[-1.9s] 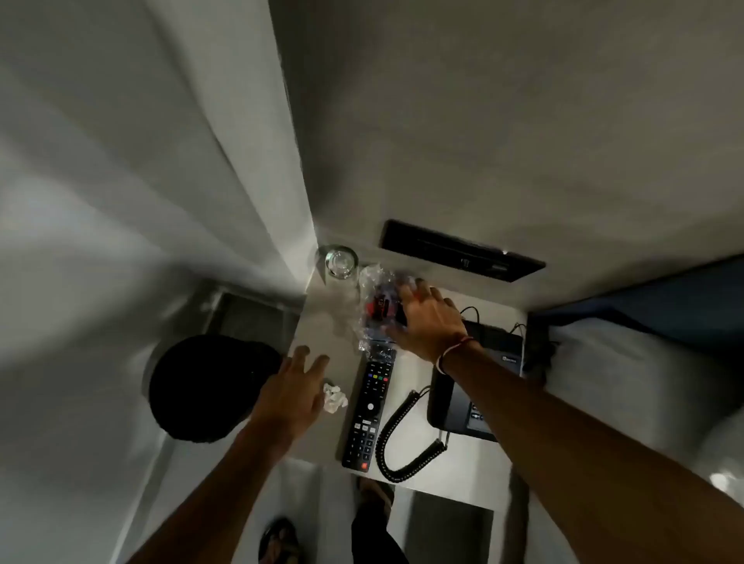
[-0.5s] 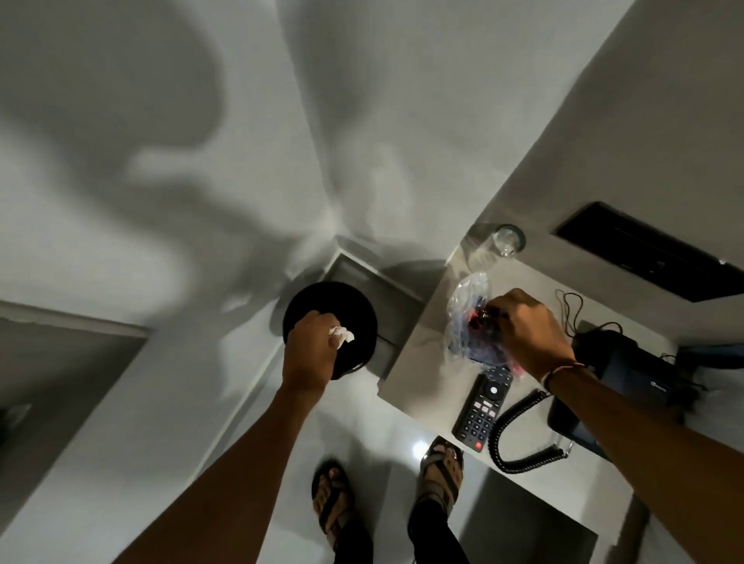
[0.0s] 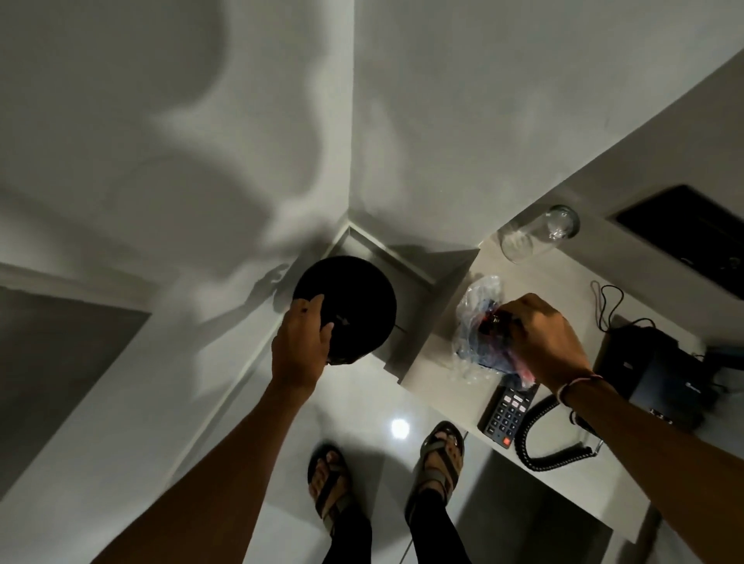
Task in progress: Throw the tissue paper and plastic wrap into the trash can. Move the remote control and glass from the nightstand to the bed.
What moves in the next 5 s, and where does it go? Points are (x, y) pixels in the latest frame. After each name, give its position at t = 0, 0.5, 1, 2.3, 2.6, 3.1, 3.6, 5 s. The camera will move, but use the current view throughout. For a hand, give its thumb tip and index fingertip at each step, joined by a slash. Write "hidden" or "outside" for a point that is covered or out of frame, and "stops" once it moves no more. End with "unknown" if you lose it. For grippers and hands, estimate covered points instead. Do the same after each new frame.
clear plastic wrap with red print: (486, 329) (364, 318) (350, 302) (350, 302) (350, 302) hidden hidden hidden
black remote control: (513, 406) (513, 406) (513, 406) (513, 406) (513, 406) (527, 384) (529, 385) outside
clear drinking glass: (539, 233) (539, 233) (539, 233) (539, 233) (539, 233) (539, 233) (551, 245) outside
left hand: (328, 323)/(318, 296) (295, 351)/(263, 305) (298, 352)/(264, 303) (567, 387)/(542, 308) (562, 410)/(513, 340) (551, 250)/(586, 199) (551, 250)/(571, 217) outside
right hand: (504, 325)/(500, 317) (384, 310)/(384, 291) (369, 315)/(379, 274) (640, 369)/(700, 323) (599, 355)/(637, 321) (523, 366)/(562, 346) (531, 369)/(556, 357) outside

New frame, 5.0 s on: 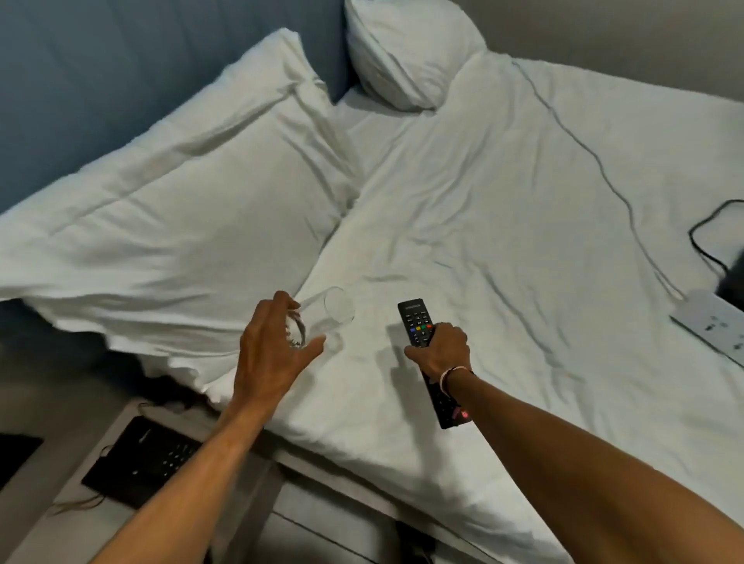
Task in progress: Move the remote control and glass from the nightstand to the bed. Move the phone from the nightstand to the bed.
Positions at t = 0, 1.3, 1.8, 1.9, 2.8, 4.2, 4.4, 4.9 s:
black remote control: (431, 363) (498, 363) (487, 350) stops
clear drinking glass: (319, 316) (424, 335) (418, 339) stops
black corded telephone: (145, 465) (145, 465) (145, 465) (145, 465) (145, 465) (99, 516) (117, 504) (259, 383)
left hand: (328, 343)/(298, 315) (447, 345)/(409, 337) (317, 338)/(278, 303) (276, 355)/(230, 316) (67, 527)/(23, 537) (21, 536)/(49, 527) (28, 521)/(55, 505) (214, 356)/(220, 357)
right hand: (406, 350)/(426, 344) (479, 346)/(509, 339) (410, 294)/(442, 252) (368, 297)/(400, 247) (142, 461)/(130, 423) (117, 490)/(136, 478) (142, 482)/(158, 475) (287, 374)/(291, 379)

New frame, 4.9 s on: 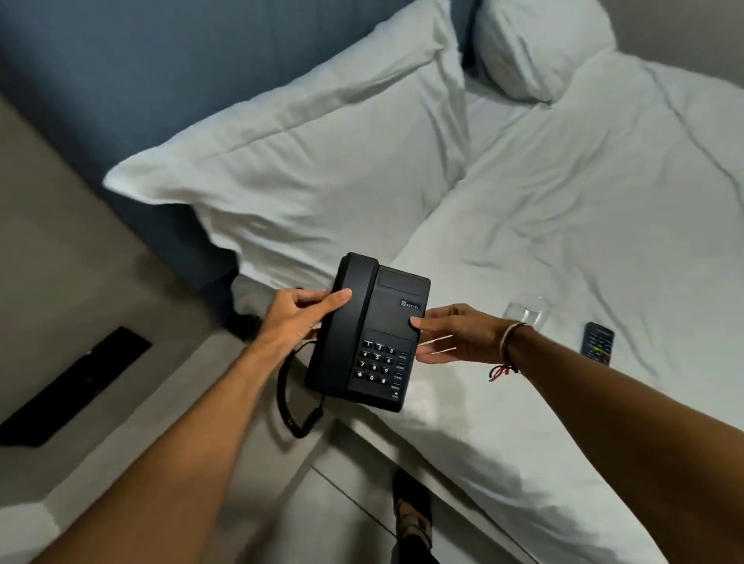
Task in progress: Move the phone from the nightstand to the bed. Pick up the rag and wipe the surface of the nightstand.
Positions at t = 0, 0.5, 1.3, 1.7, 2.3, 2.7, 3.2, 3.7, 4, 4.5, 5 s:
black corded telephone: (370, 333) (428, 285) (432, 294) (426, 296) stops
left hand: (349, 294)/(344, 299) (429, 239)/(425, 253) (433, 241)/(423, 244) (403, 221)/(387, 167) outside outside unknown
right hand: (409, 327)/(407, 334) (469, 284)/(461, 294) (473, 277)/(483, 280) (451, 229)/(483, 185) (98, 265)/(116, 163) outside outside unknown

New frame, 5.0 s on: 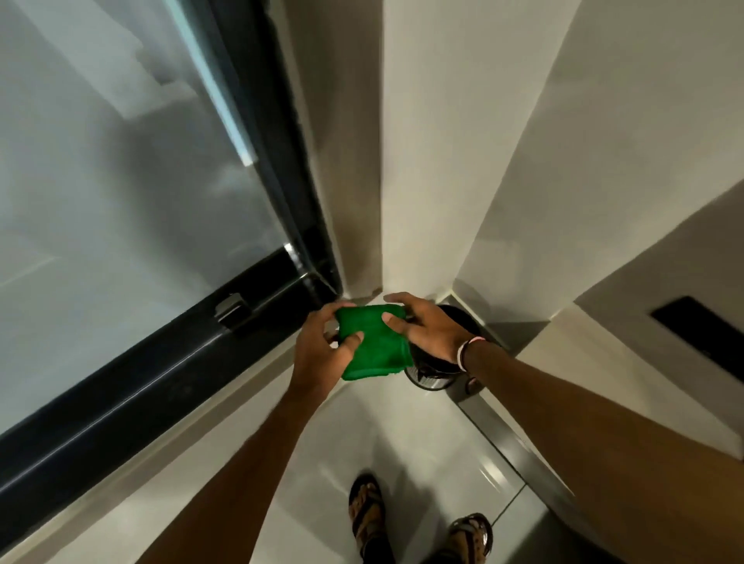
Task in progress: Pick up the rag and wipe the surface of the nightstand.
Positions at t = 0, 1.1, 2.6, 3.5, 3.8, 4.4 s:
folded green rag: (373, 341) (653, 488) (575, 437) (608, 481) (580, 429) (629, 442)
left hand: (356, 338)/(353, 309) (573, 393)/(571, 370) (546, 393)/(557, 369) (547, 393)/(557, 369) (555, 388)/(566, 365) (568, 370)/(579, 349)
right hand: (385, 316)/(383, 299) (686, 480)/(682, 481) (565, 412)/(589, 406) (600, 449)/(628, 445) (577, 407)/(600, 397) (625, 410)/(654, 407)

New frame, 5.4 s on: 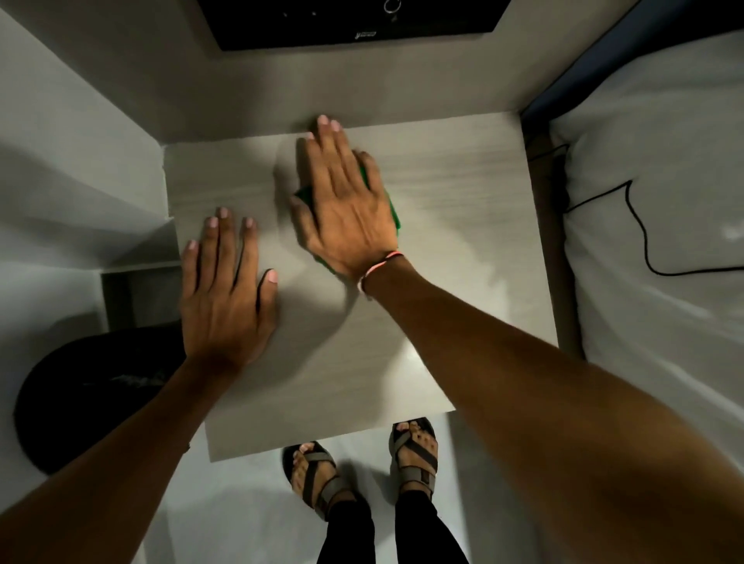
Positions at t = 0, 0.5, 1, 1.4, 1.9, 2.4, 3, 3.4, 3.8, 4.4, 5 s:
folded green rag: (349, 215) (505, 162) (372, 171) (344, 212) (368, 352) (361, 359) (248, 411) (344, 331) (243, 333) (232, 280) (251, 216)
left hand: (264, 272)/(241, 221) (263, 270)/(240, 219) (264, 271)/(235, 221) (259, 270)/(237, 222) (264, 295)/(234, 252) (411, 326)/(391, 280) (301, 380)/(266, 331) (398, 310)/(379, 259) (284, 302)/(260, 247) (256, 261)/(240, 197) (275, 197)/(242, 173)
right hand: (302, 196)/(322, 142) (476, 118)/(513, 121) (325, 130)/(355, 131) (296, 185)/(322, 180) (318, 336)/(349, 326) (433, 269)/(451, 222) (430, 269)/(452, 220) (422, 274)/(449, 220) stops

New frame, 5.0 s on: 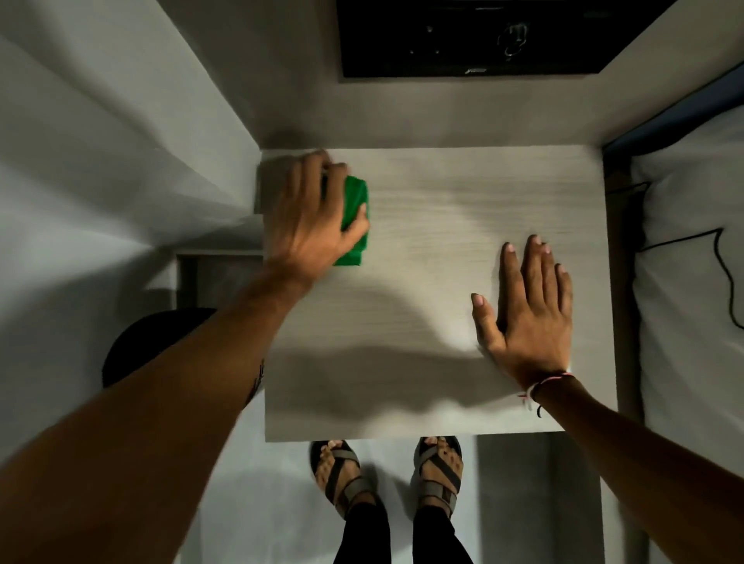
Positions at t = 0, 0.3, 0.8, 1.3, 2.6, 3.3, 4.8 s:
folded green rag: (330, 221) (318, 218) (353, 186) (305, 203) (401, 332) (403, 332) (298, 307)
left hand: (355, 206)/(328, 181) (367, 228)/(336, 196) (375, 195)/(360, 149) (331, 217)/(308, 180) (368, 328)/(351, 295) (388, 335)/(372, 306) (284, 316)/(257, 288)
right hand: (483, 294)/(519, 243) (482, 294)/(518, 244) (482, 294)/(517, 243) (484, 294)/(517, 244) (475, 303)/(478, 284) (422, 332)/(444, 300) (332, 316)/(336, 293)

